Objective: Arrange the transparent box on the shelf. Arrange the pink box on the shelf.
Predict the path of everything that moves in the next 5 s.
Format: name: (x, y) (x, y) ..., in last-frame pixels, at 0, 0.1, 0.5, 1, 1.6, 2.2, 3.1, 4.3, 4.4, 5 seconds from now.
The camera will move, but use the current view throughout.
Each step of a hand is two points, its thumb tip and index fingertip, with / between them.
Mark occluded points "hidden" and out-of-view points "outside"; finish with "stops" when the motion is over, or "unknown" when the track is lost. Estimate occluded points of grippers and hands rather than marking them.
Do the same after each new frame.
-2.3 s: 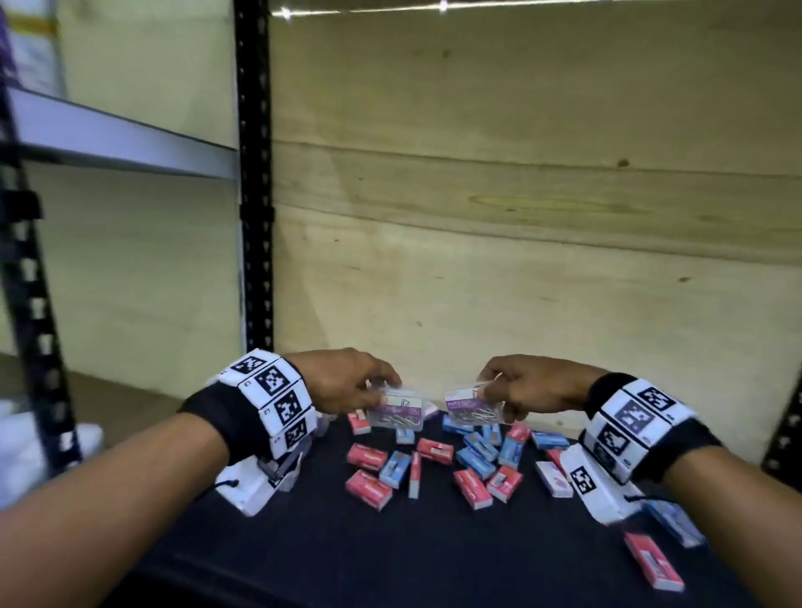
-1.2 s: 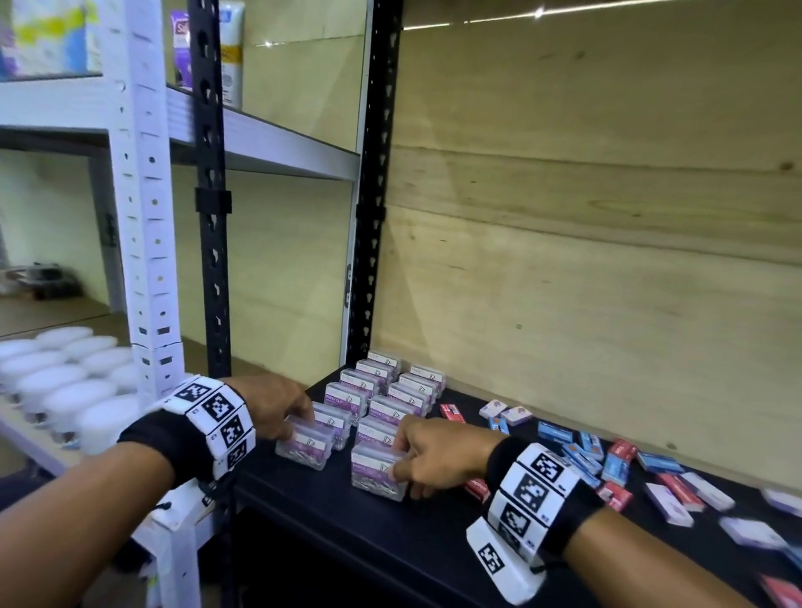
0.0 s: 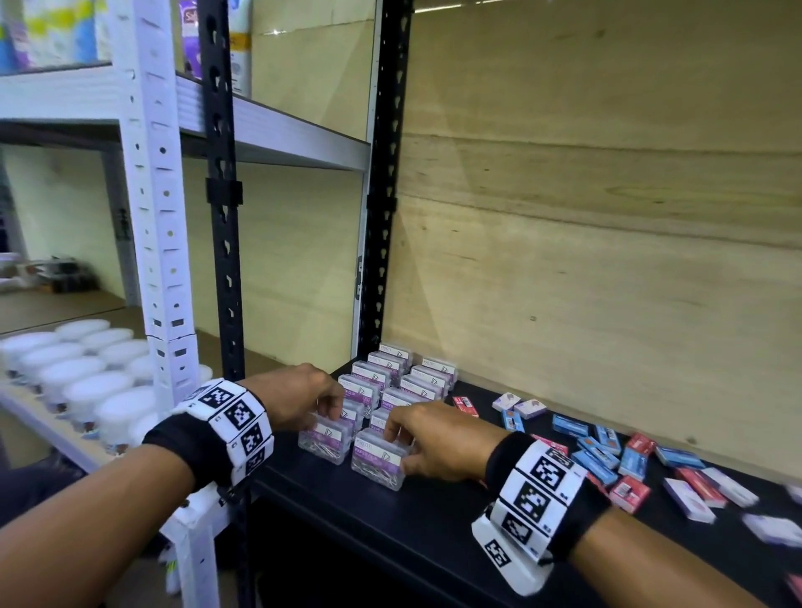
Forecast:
small white and purple box: (506, 402) (506, 402) (506, 402) (506, 402) (506, 402) (499, 390) outside outside outside outside
small white and purple box: (530, 409) (530, 409) (530, 409) (530, 409) (530, 409) (536, 405) outside outside outside outside
left hand: (319, 422)/(336, 418) (319, 420)/(339, 415) (421, 390)/(426, 385) (500, 393)/(511, 381) (497, 404)/(510, 389) (492, 398)/(491, 379) outside/(773, 507) outside outside outside
right hand: (395, 467)/(385, 437) (396, 467)/(385, 436) (506, 427)/(498, 408) (565, 409)/(557, 398) (544, 410)/(537, 402) (545, 415)/(546, 402) outside outside outside outside

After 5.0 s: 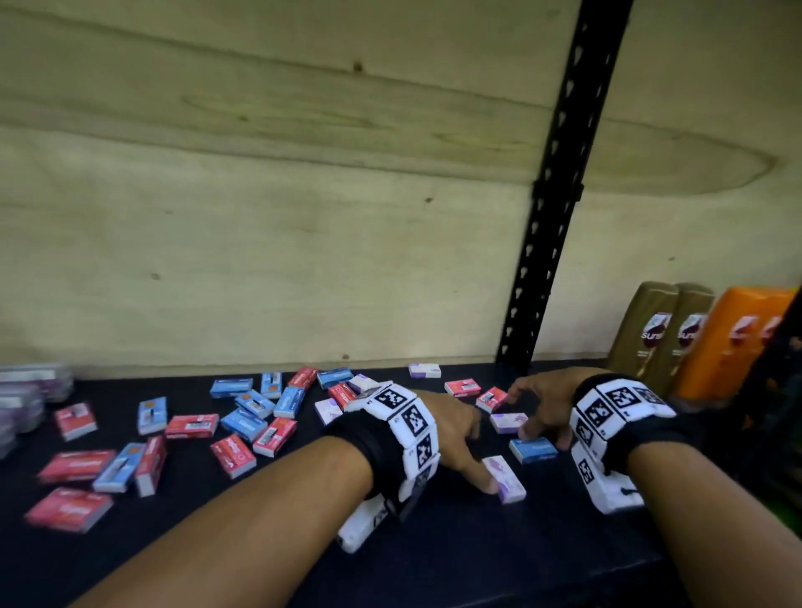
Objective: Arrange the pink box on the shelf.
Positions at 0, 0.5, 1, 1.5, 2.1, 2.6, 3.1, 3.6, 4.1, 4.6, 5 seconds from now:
blue staples box: (152, 415) (152, 415) (152, 415) (152, 415) (157, 403) (269, 434) (395, 508) stops
blue staples box: (232, 387) (232, 387) (232, 387) (232, 387) (221, 382) (354, 406) (461, 479) (468, 489) stops
left hand: (501, 487)/(477, 438) (247, 417)/(249, 386) (90, 433)/(91, 412) (143, 420)/(146, 391) (143, 414)/(159, 381) (258, 450)/(268, 409) (391, 544)/(374, 492) (327, 507)/(329, 456) (100, 453)/(129, 431) (120, 469)/(155, 429) (115, 475)/(132, 443)
right hand: (524, 437)/(508, 402) (419, 402)/(417, 381) (233, 392)/(233, 374) (235, 391)/(251, 372) (230, 390)/(228, 370) (357, 420)/(355, 393) (471, 508)/(477, 477) (418, 468)/(416, 435) (264, 419)/(255, 405) (262, 422)/(226, 408) (266, 427)/(237, 408)

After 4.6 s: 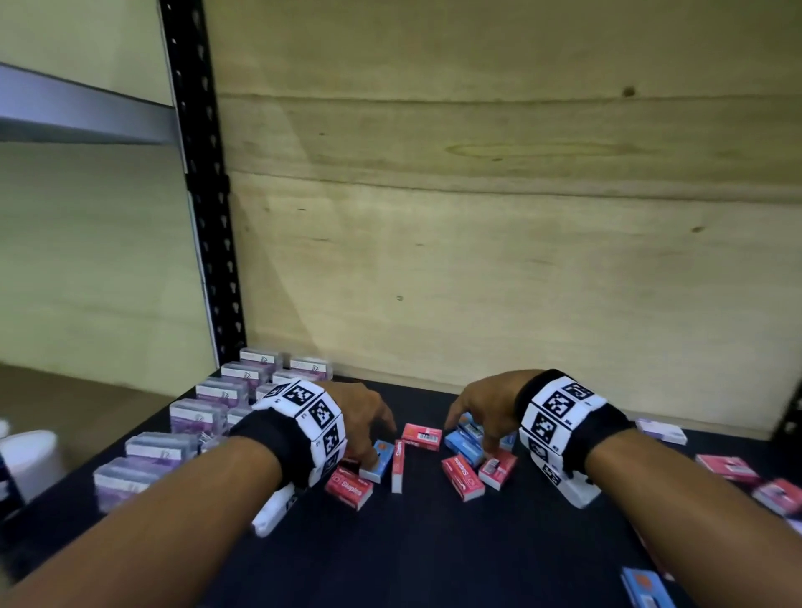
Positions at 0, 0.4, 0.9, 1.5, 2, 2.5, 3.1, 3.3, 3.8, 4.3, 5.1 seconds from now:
blue staples box: (377, 460) (377, 457) (372, 440) (544, 552) (591, 581) (591, 588) (614, 605) (614, 605) (614, 605) (614, 605) hidden
blue staples box: (464, 446) (466, 442) (469, 434) (683, 543) outside outside outside outside hidden hidden hidden
pink staples box: (339, 409) (339, 409) (339, 409) (339, 409) (339, 409) (339, 409) (339, 409) (339, 409) (339, 409) (353, 411) (392, 389)
pink staples box: (421, 436) (421, 436) (421, 436) (421, 436) (421, 436) (421, 436) (421, 436) (421, 436) (415, 433) (421, 419) (431, 394)
left hand: (380, 462)/(398, 432) (375, 466)/(382, 440) (367, 439)/(376, 430) (552, 548)/(545, 542) (605, 583)/(594, 566) (598, 578)/(582, 548) (353, 401)/(356, 402) (333, 386)/(348, 388) (324, 405)/(352, 389) (338, 417)/(353, 401) (392, 384)/(393, 377)
right hand: (490, 451)/(451, 426) (491, 456)/(460, 428) (488, 440)/(474, 423) (695, 526)/(685, 511) outside/(720, 600) outside/(705, 602) (474, 432)/(469, 423) (437, 435)/(432, 415) (426, 450)/(431, 427) (433, 422)/(432, 423) (444, 385)/(452, 388)

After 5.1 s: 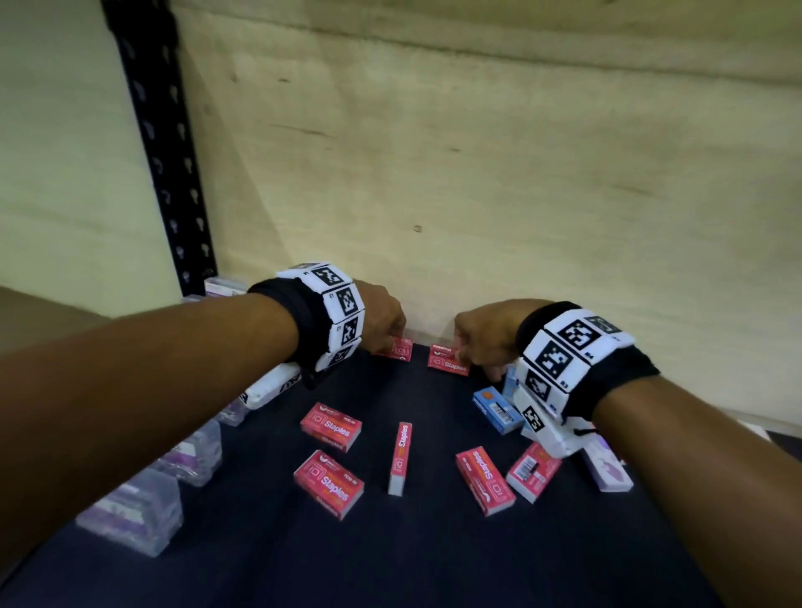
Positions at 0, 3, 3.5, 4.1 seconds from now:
pink staples box: (447, 360) (438, 354) stops
pink staples box: (400, 458) (400, 458) (400, 458) (436, 407)
left hand: (398, 342)/(399, 331) (360, 341)/(370, 313) (321, 399)/(347, 380) (312, 402)/(328, 390)
right hand: (465, 350)/(473, 352) (444, 371)/(462, 338) (421, 447)/(376, 423) (443, 409)/(439, 400)

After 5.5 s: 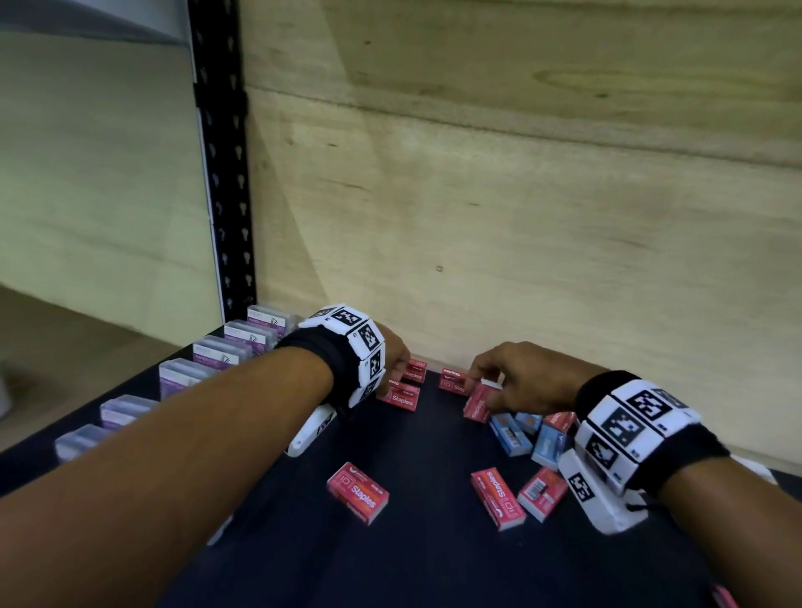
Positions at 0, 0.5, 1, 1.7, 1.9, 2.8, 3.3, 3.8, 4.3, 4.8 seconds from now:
pink staples box: (480, 400) (455, 405) (455, 399) stops
pink staples box: (357, 491) (357, 491) (357, 491) (357, 491) (357, 491) (366, 498) (357, 506) (389, 461) (401, 413) (401, 409)
pink staples box: (497, 498) (497, 498) (497, 498) (497, 498) (497, 498) (494, 497) (477, 486) (486, 453) (458, 418) (456, 417)
left hand: (385, 384)/(394, 368) (382, 386)/(395, 370) (385, 387)/(396, 363) (377, 389)/(390, 367) (387, 382)/(391, 366) (345, 496)/(382, 476) (340, 520)/(360, 484) (376, 460)/(391, 440) (384, 397)/(396, 386) (386, 405)/(398, 385)
right hand: (482, 401)/(466, 387) (452, 398)/(433, 389) (448, 396)/(432, 384) (451, 392)/(438, 390) (452, 392)/(436, 380) (490, 517)/(522, 491) (492, 534)/(509, 501) (491, 466)/(496, 453) (461, 424)/(468, 416) (454, 415)/(452, 405)

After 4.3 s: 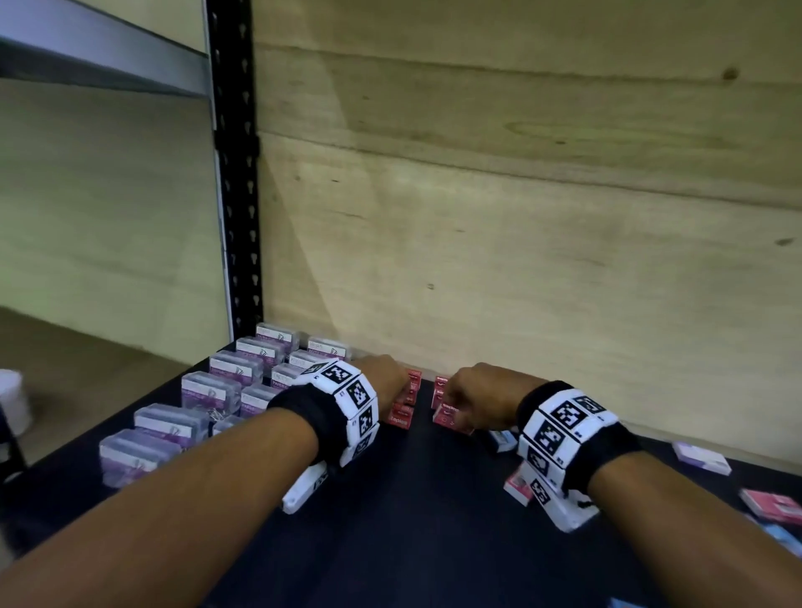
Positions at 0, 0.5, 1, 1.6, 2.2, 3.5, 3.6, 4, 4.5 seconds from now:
pink staples box: (519, 486) (519, 486) (519, 486) (519, 486) (528, 481) (499, 484) (500, 488) (491, 489) (439, 443)
pink staples box: hidden hidden hidden hidden (598, 460) (593, 456) (590, 452) (579, 445) (506, 440)
left hand: (384, 401)/(394, 391) (386, 408)/(396, 391) (384, 401)/(402, 388) (405, 399)/(409, 383) (534, 479)/(514, 462) (508, 488)/(498, 479) (503, 497)/(500, 484) (483, 515)/(495, 476) (439, 467)/(442, 440)
right hand: (453, 423)/(459, 415) (447, 416)/(445, 408) (458, 414)/(455, 409) (460, 411)/(455, 398) (615, 450)/(611, 438) (614, 470)/(595, 445) (610, 460)/(594, 435) (589, 452)/(582, 428) (518, 452)/(510, 427)

